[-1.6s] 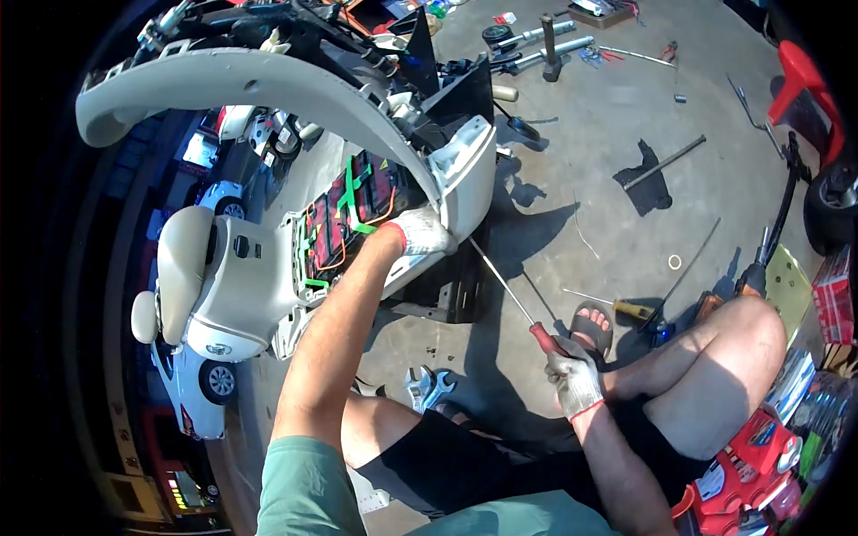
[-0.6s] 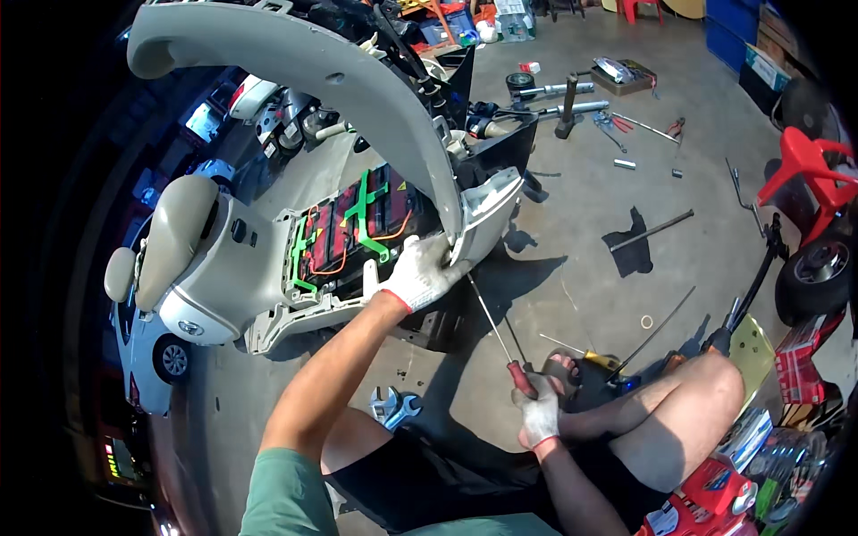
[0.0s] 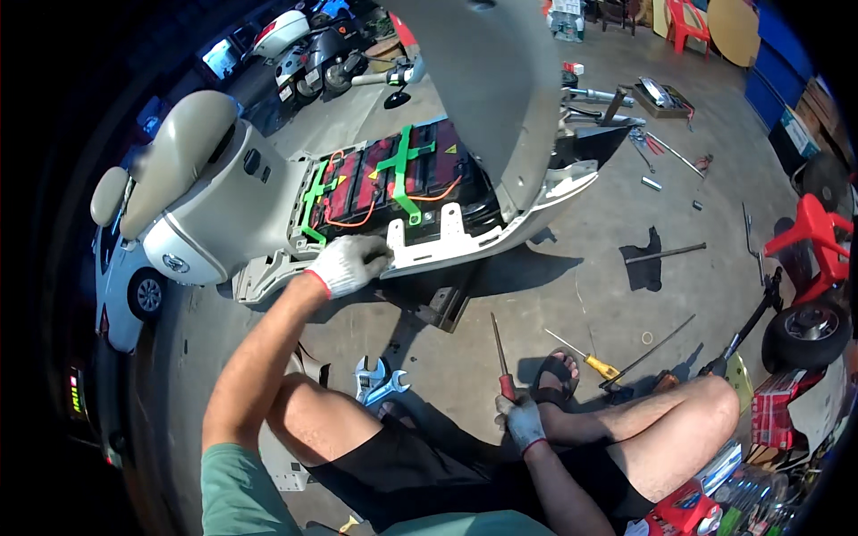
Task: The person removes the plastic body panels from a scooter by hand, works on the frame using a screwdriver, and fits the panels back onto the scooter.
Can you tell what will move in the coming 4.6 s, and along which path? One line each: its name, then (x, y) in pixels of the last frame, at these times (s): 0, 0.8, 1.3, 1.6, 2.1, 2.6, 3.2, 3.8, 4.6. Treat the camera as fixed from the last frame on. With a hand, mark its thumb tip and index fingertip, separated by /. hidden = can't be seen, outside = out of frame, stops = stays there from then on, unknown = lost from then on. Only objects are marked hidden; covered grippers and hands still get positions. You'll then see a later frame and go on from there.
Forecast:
long red-handled screwdriver: (504, 368) (506, 375) (508, 377) (501, 377) (502, 372) (503, 366) (552, 357) (587, 366) (590, 363)
left hand: (386, 262)/(389, 254) (376, 351)/(377, 348) (398, 349)/(394, 338) (392, 347)/(392, 345) (383, 344)/(380, 341) (310, 296)/(312, 296) (438, 236)/(440, 240) (536, 211)/(544, 226) (546, 215)/(555, 221)
right hand: (498, 398)/(501, 401) (508, 408)/(513, 410) (510, 413)/(512, 412) (503, 413)/(506, 407) (501, 411)/(506, 405) (501, 398)/(506, 392) (538, 388)/(548, 374) (594, 464)/(618, 431) (611, 462)/(613, 430)

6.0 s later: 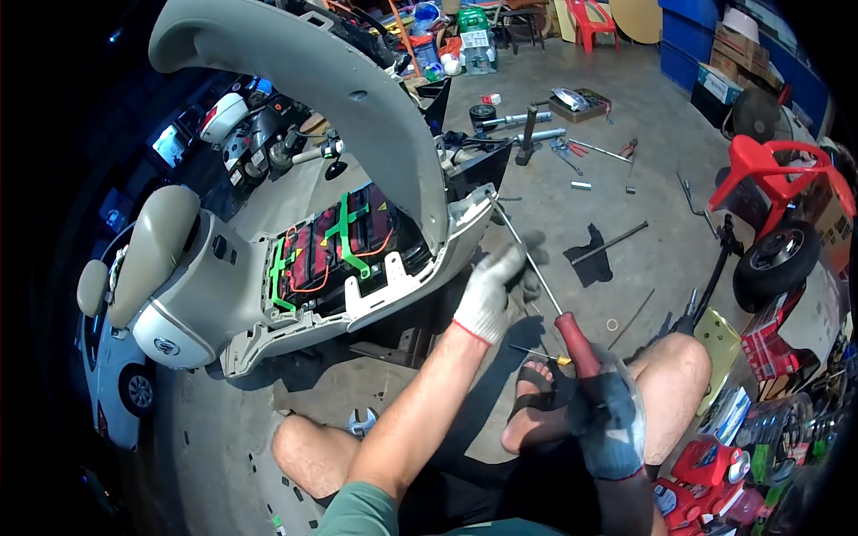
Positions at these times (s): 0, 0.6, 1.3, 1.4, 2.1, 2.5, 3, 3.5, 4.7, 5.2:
long red-handled screwdriver: (555, 303) (480, 305) (425, 301) (444, 300) (418, 306) (415, 314) (396, 315) (415, 321) hidden hidden
left hand: (516, 247)/(530, 239) (535, 254)/(544, 255) (535, 245)/(544, 256) (533, 241)/(543, 254) (535, 243)/(545, 254) (520, 250)/(534, 251) (451, 259)/(476, 250) (452, 244)/(476, 240) (463, 259)/(457, 259) (463, 258)/(456, 257)
right hand: (594, 379)/(580, 363) (595, 386)/(606, 357) (610, 376)/(599, 358) (605, 374)/(602, 370) (595, 372)/(602, 349) (580, 369)/(607, 343) (573, 373)/(587, 351) (577, 370)/(585, 371) (489, 220)/(493, 225) (498, 220)/(493, 225)

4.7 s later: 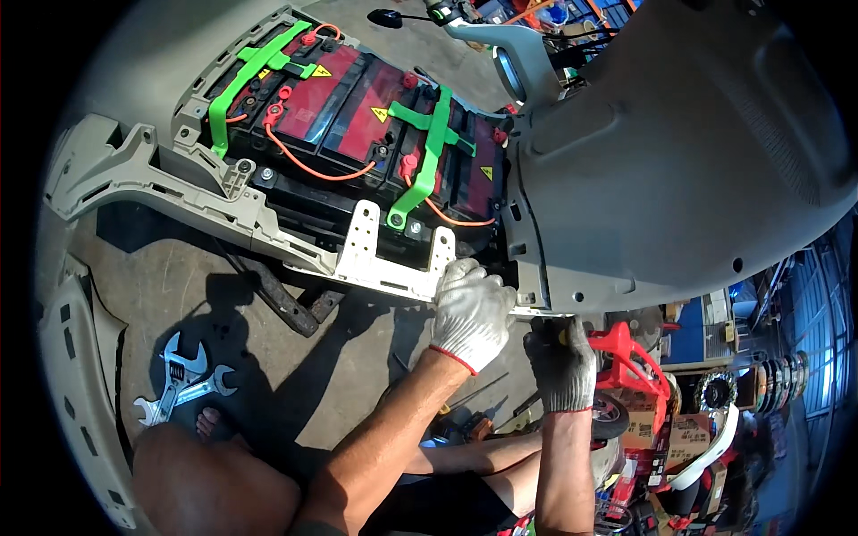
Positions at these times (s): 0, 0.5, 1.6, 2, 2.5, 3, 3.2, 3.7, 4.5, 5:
right hand: (579, 320)/(565, 315) (578, 321)/(564, 314) (538, 368)/(540, 354) (612, 307)/(641, 300) (585, 300)/(599, 289) (584, 300)/(600, 287) (584, 299)/(599, 287) (590, 298)/(594, 297) (618, 296)/(615, 292) (619, 294)/(614, 294)

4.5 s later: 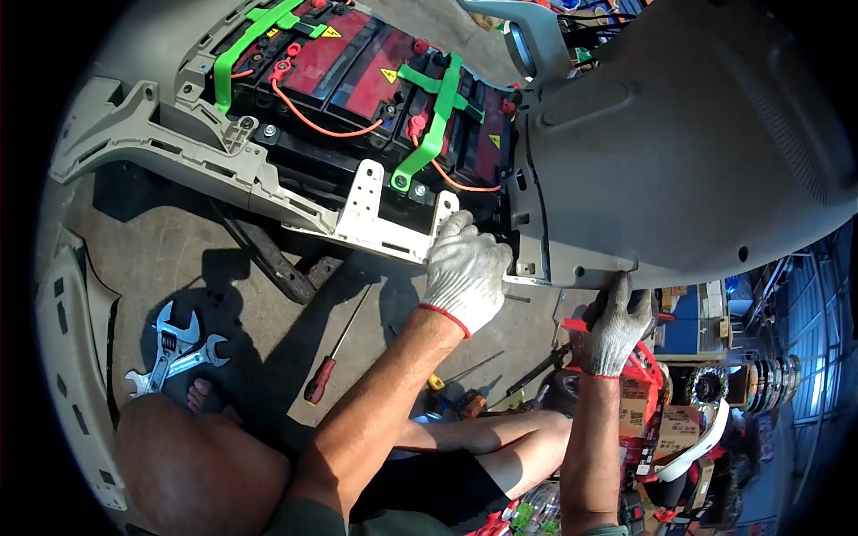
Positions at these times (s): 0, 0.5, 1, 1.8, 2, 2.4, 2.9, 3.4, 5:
off-white scooter side panel with two tabs: (425, 249) (427, 249) (427, 247) (417, 245) (423, 247) (423, 248) (422, 249) (422, 246) (459, 244)
left hand: (499, 278)/(495, 263) (504, 280)/(497, 265) (502, 280)/(496, 264) (494, 278)/(495, 262) (498, 277)/(498, 265) (502, 278)/(500, 266) (500, 276)/(501, 267) (512, 263)/(499, 261) (462, 224)/(443, 208)
right hand: (622, 273)/(619, 269) (623, 272)/(618, 271) (622, 274)/(614, 279) (639, 290)/(632, 285) (638, 267)/(627, 281) (616, 265)/(610, 269) (607, 273)/(607, 271) (608, 270)/(603, 267) (513, 259)/(513, 248)

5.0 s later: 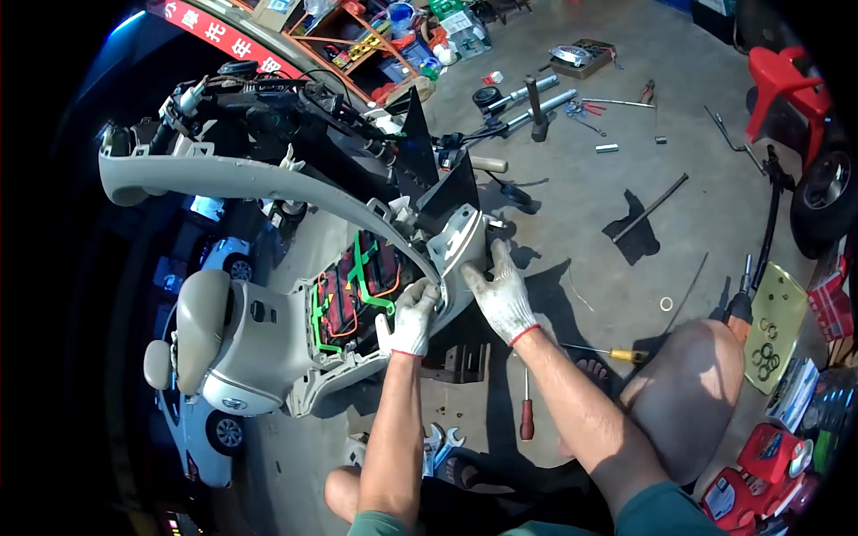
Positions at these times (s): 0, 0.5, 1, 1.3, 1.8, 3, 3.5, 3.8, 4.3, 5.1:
off-white scooter side panel with two tabs: (442, 297) (442, 303) (430, 291) (432, 293) (434, 281) (438, 315) (435, 317) (438, 314) (446, 309) (449, 300)
left hand: (436, 285)/(438, 282) (427, 291)/(431, 289) (415, 304)/(419, 292) (426, 304)/(423, 293) unknown
right hand: (466, 269)/(497, 240) (462, 275)/(492, 243) (405, 278)/(485, 217) (417, 268)/(492, 212) (416, 268)/(490, 212) (431, 280)/(500, 214) (463, 273)/(493, 220) (470, 266)/(495, 219) (471, 257)/(489, 227) (459, 256)/(476, 227)

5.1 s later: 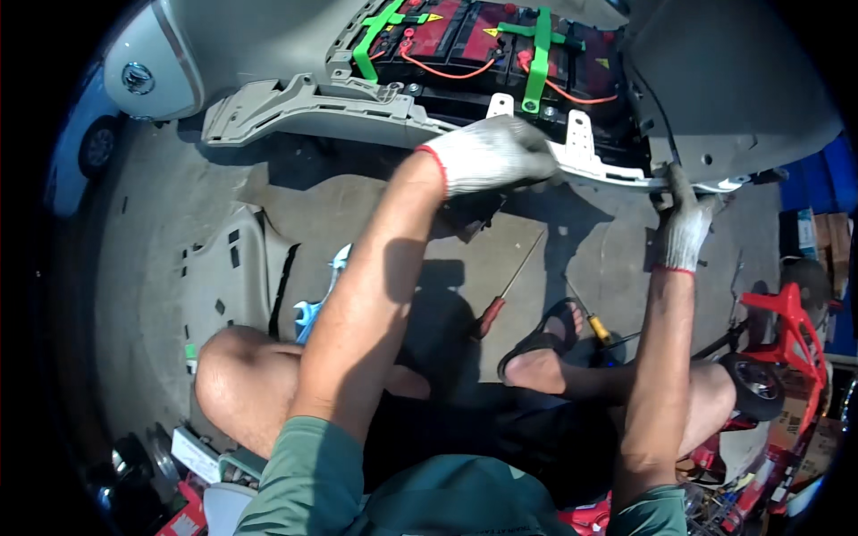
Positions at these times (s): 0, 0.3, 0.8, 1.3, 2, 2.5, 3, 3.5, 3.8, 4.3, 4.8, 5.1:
off-white scooter side panel with two tabs: (582, 165) (575, 166) (573, 165) (578, 171) (573, 170) (575, 172) (577, 172) (565, 173) (567, 170) stops
left hand: (551, 176)/(540, 181) (405, 216)/(395, 216) (386, 248)/(379, 245) (389, 249)/(386, 250) (449, 228)/(441, 228) (540, 278)/(538, 276) (617, 218)/(618, 208) (641, 175)/(641, 168) (652, 176)/(646, 169) (659, 170)/(652, 162) stops
right hand: (668, 166)/(688, 165) (663, 167)/(682, 171) (668, 169)/(682, 175) (669, 175)/(695, 175) (665, 177)/(690, 175) (663, 176)/(687, 175) (663, 179)/(690, 174) (672, 185)/(692, 176) stops

